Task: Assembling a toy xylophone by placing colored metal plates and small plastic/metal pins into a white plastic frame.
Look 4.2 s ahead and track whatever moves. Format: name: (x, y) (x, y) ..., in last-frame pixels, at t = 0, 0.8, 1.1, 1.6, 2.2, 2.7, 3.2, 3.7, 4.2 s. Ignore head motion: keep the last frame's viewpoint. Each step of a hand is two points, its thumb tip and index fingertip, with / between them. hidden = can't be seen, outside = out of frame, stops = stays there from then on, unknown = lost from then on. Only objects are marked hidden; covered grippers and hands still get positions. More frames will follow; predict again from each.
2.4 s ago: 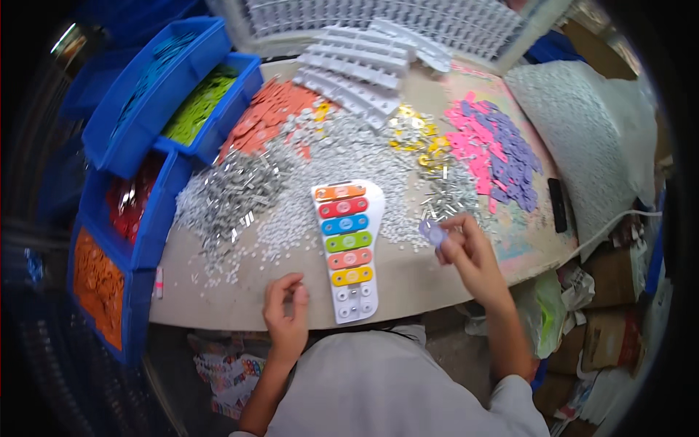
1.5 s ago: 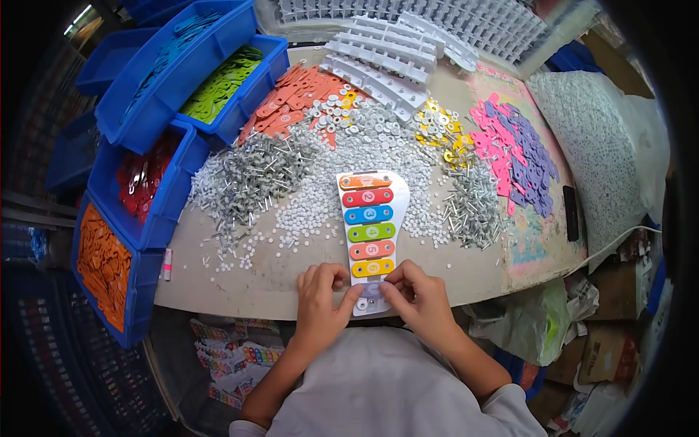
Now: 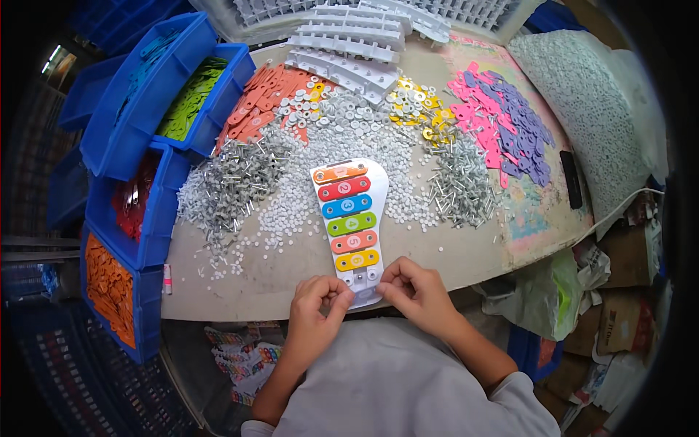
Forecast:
purple metal plate: (365, 296) (361, 280) stops
pink metal plate: hidden (512, 168) (507, 168) (502, 164) (356, 263) stops
white xylophone frame with colored plates: (354, 233) (350, 233) (350, 221) (352, 214) stops
left hand: (348, 294)/(341, 294) (353, 310)/(329, 281) (353, 297)/(329, 271) (334, 279)/(317, 258) (345, 263)/(328, 241) (335, 261)/(321, 244) (325, 258)/(323, 255) (221, 249)/(219, 246) (237, 244)/(234, 241)
right hand: (380, 288)/(387, 284) (490, 192)/(495, 193) (500, 175)/(510, 182) (503, 173)/(501, 163) (373, 259)/(384, 254) (393, 252)/(402, 253) (403, 255)/(412, 260) (401, 255)/(410, 259) (395, 257)/(402, 260)

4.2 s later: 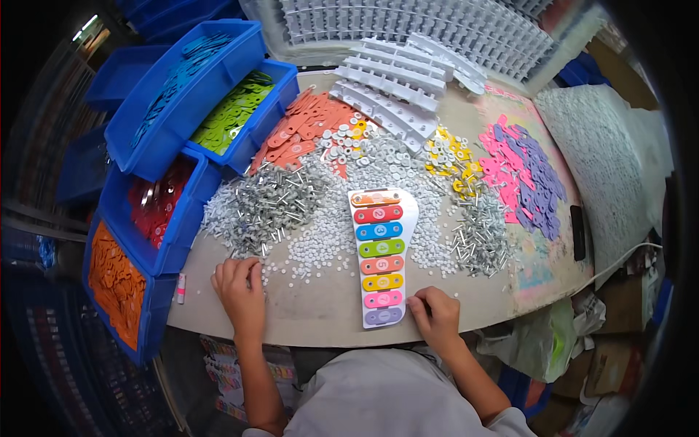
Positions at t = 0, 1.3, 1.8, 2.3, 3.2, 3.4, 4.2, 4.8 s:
left hand: (258, 267)/(256, 263) (263, 267)/(260, 262) (260, 265)/(257, 261) (256, 267)/(255, 261) (255, 268)/(252, 263) (261, 268)/(257, 260) (284, 240)/(249, 213) (292, 257)/(267, 231)
right hand: (411, 297)/(417, 301) (497, 243)/(500, 238) (480, 264)/(481, 255) (503, 248)/(506, 246) (489, 250)/(491, 246) (500, 255)/(502, 252) (438, 280)/(438, 283) (435, 281)/(435, 283)

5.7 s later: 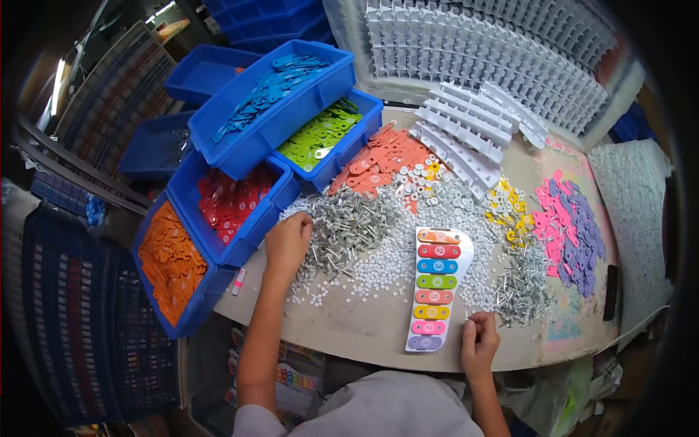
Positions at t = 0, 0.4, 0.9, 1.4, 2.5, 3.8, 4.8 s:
white-headed metal pin: (466, 316) (466, 316) (466, 317) (469, 316) (455, 237) stops
white-headed metal pin: hidden hidden (310, 233) (370, 308) (420, 240) stops
left hand: (309, 225)/(306, 223) (309, 226)/(306, 225) (307, 238)/(305, 238) (361, 311)/(362, 307) (409, 241)/(410, 240) (427, 235)/(416, 244) (337, 182)/(341, 179)
right hand: (470, 321)/(470, 324) (469, 321)/(469, 323) (467, 322)/(468, 324) (469, 321)/(470, 322) (455, 232)/(457, 235) (448, 236)/(462, 246) (503, 258)/(505, 256)

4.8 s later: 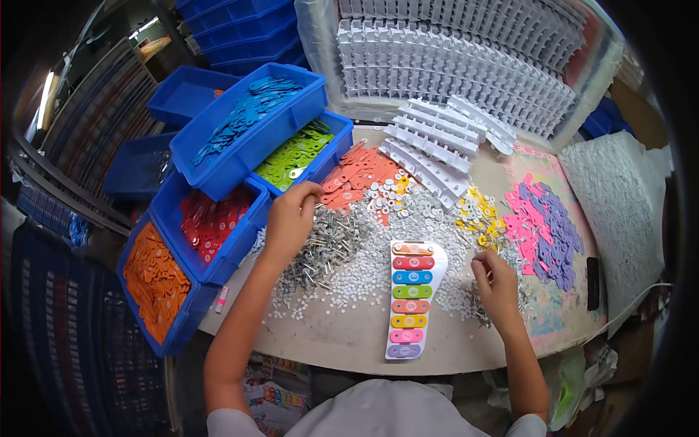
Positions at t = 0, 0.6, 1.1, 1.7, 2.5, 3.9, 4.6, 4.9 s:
white-headed metal pin: hidden hidden hidden (342, 269) (402, 258) stops
white-headed metal pin: hidden hidden hidden (528, 254) (430, 260) stops
left hand: (314, 198)/(318, 196) (273, 236)/(272, 234) (269, 234)/(266, 236) (329, 266)/(330, 264) (394, 254)/(396, 256) (376, 276)/(375, 267) (261, 265)/(261, 257) (262, 259)/(262, 256)
right hand: (479, 262)/(481, 261) (534, 281)/(537, 272) (532, 270)/(535, 265) (523, 260)/(525, 256) (432, 262)/(438, 258) (471, 245)/(476, 243) (531, 263)/(534, 261) (535, 262)/(536, 264)

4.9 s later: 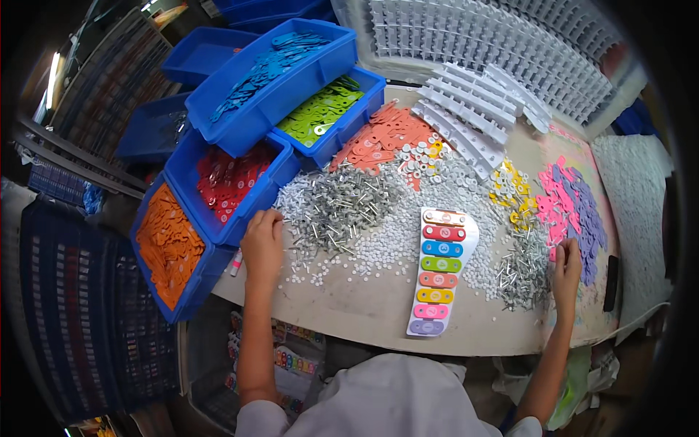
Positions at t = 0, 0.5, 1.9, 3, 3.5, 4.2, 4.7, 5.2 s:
white-headed metal pin: (559, 247) (471, 246) (455, 248) (449, 247) (456, 248) stops
white-headed metal pin: hidden (289, 222) (428, 243) stops
white-headed metal pin: hidden hidden hidden hidden hidden (370, 279) (402, 273) (423, 257)
white-headed metal pin: hidden hidden hidden hidden hidden (556, 263) (551, 261) (465, 264)
left hand: (278, 222)/(278, 219) (281, 226)/(280, 222) (414, 245)/(417, 242) (427, 242)/(418, 220) (291, 236)/(290, 233) (347, 266)/(348, 266) (386, 272)/(389, 269) (412, 258)/(415, 257)
right hand: (557, 247)/(558, 249) (466, 241)/(465, 248) (445, 250)/(460, 220) (446, 254)/(465, 227) (477, 298)/(478, 300) (550, 268)/(553, 265) (547, 266)/(550, 267) (461, 265)/(461, 276)

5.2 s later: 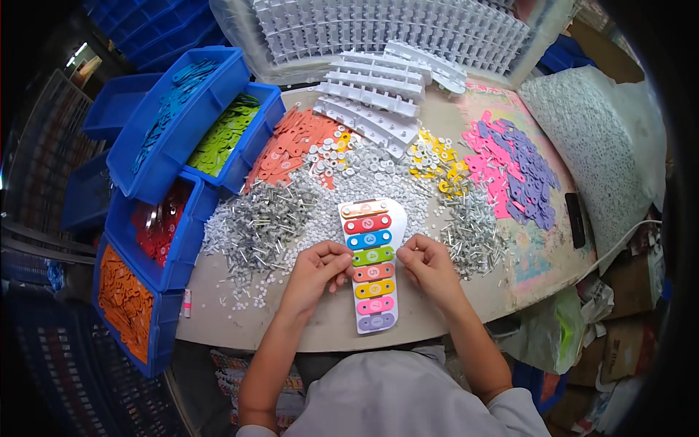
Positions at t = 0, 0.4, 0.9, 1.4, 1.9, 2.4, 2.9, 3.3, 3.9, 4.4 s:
white-headed metal pin: (398, 250) (391, 252) stops
white-headed metal pin: hidden hidden hidden hidden hidden hidden hidden (262, 270) (328, 295) (358, 274)
white-headed metal pin: hidden hidden hidden hidden hidden hidden hidden (501, 221) (499, 218) (393, 269)
left hand: (347, 256)/(350, 255) (354, 254)/(350, 245) (367, 252)/(360, 242) (364, 251)/(358, 237) (240, 259)/(242, 257) (209, 249)/(204, 245) (201, 250)/(200, 250) (254, 271)/(260, 272) (324, 295)/(326, 292) (354, 274)/(356, 274)
right hand: (400, 251)/(403, 261) (391, 252)/(399, 263) (386, 249)/(395, 257) (385, 248)/(388, 254) (414, 237)/(415, 247) (424, 249)/(425, 257) (450, 242)/(457, 234) (501, 224)/(504, 224) (498, 221)/(497, 230) (399, 267)/(398, 274)

